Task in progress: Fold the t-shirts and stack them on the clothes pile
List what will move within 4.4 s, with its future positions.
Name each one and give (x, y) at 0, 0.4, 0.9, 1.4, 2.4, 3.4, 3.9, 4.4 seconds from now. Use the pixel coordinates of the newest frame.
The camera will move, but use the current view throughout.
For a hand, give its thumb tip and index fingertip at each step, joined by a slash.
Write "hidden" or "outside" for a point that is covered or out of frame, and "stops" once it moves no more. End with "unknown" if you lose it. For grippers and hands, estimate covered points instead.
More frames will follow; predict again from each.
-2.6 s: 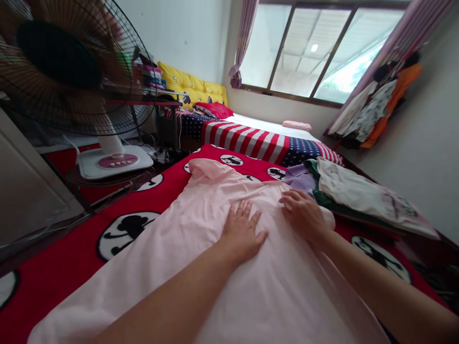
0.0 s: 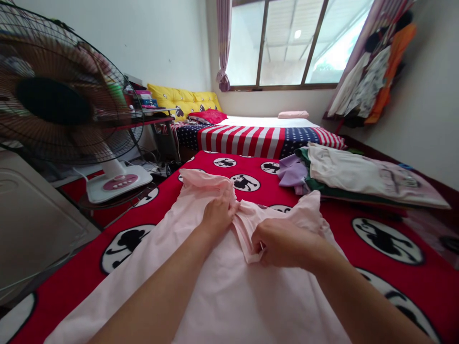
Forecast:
light pink t-shirt: (237, 268) (238, 268) (246, 259) (247, 253) (241, 254) (243, 252) (249, 262) (247, 271)
left hand: (238, 202)/(233, 186) (232, 199)/(230, 201) (232, 191)/(225, 171) (240, 189)/(235, 169) (235, 225)/(234, 207) (234, 226)/(232, 208) (235, 225)/(232, 207) (198, 282)/(208, 244)
right hand: (267, 257)/(260, 257) (268, 242)/(267, 244) (297, 177)/(299, 179) (279, 190)/(292, 170) (269, 205)/(270, 195) (269, 207)/(273, 195) (277, 221)/(281, 206) outside

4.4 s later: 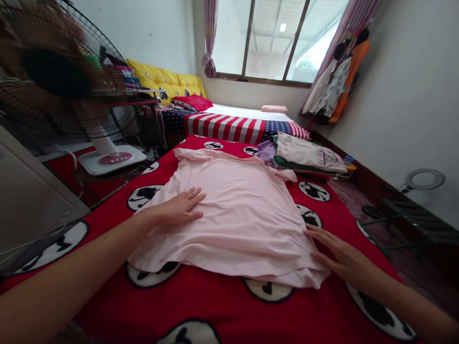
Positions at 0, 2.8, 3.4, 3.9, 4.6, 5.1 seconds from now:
left hand: (202, 213)/(206, 196) (148, 218)/(150, 221) unknown
right hand: (310, 252)/(302, 232) (323, 261)/(321, 262) unknown

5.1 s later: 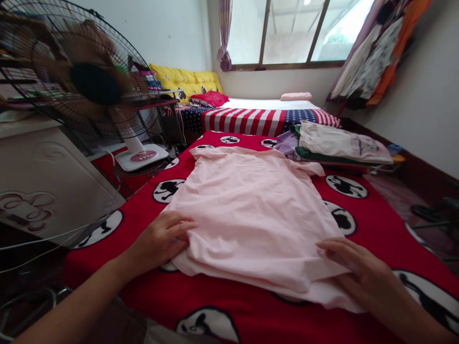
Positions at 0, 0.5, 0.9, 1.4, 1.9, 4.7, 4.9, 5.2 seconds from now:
light pink t-shirt: (251, 204) (250, 205) (251, 203) (251, 204) (251, 204) (249, 208) (242, 203) (237, 200)
left hand: (185, 238)/(197, 227) (256, 279)/(266, 252) (202, 253)/(223, 235) (190, 248)/(200, 239) (154, 230)/(158, 230) (225, 170)/(220, 162) (208, 163)/(210, 162) (199, 166)/(196, 161)
right hand: (334, 265)/(321, 247) (319, 256)/(314, 254) (344, 262)/(339, 255) (339, 267)/(335, 260) (340, 270)/(333, 265) unknown

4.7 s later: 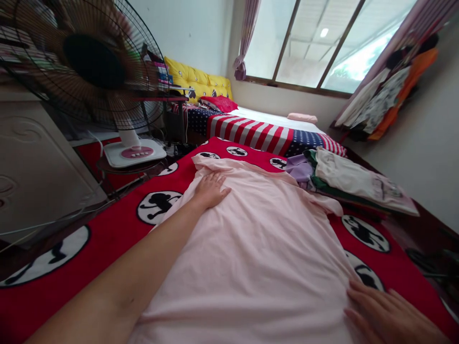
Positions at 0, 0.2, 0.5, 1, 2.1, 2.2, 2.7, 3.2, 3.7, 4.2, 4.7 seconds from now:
light pink t-shirt: (251, 239) (245, 234) (239, 228) (235, 230) (241, 242) (241, 243) (262, 248) (279, 248) (284, 262) (291, 269) (292, 261)
left hand: (229, 188)/(224, 177) (212, 177)/(214, 177) (200, 179)/(197, 172) (202, 180)/(196, 170) (163, 249)/(167, 241) (155, 263)/(160, 253) (190, 300)/(200, 257) outside/(281, 332) outside/(197, 321) outside (256, 264)/(260, 265)

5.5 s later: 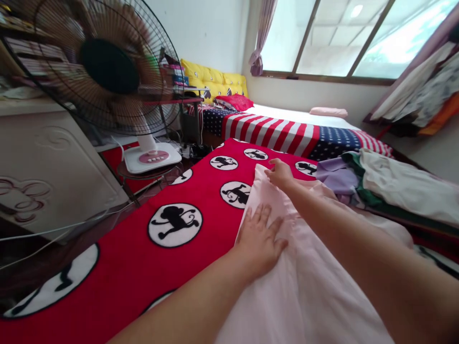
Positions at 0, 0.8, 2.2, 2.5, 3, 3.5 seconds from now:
light pink t-shirt: (294, 253) (296, 254) (307, 274) (305, 273) (301, 272) (306, 272)
left hand: (289, 239)/(283, 217) (287, 238)/(272, 205) (281, 238)/(284, 227) stops

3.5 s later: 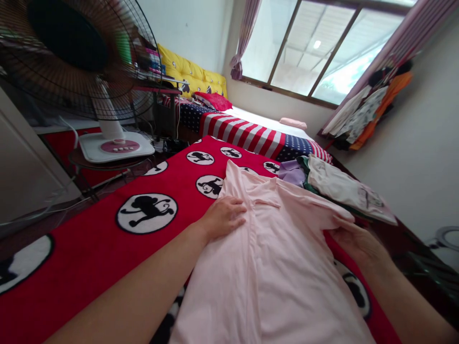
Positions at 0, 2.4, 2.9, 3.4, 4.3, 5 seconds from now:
light pink t-shirt: (264, 247) (247, 240) (249, 236) (251, 234) (250, 243) (251, 263)
left hand: (246, 220)/(248, 212) (248, 181)/(244, 180) (240, 189)/(243, 186) (234, 189)/(241, 169) (252, 198)/(247, 187) (251, 198)/(247, 188)
right hand: (332, 215)/(338, 215) (295, 329)/(286, 322) (279, 188)/(278, 181) unknown

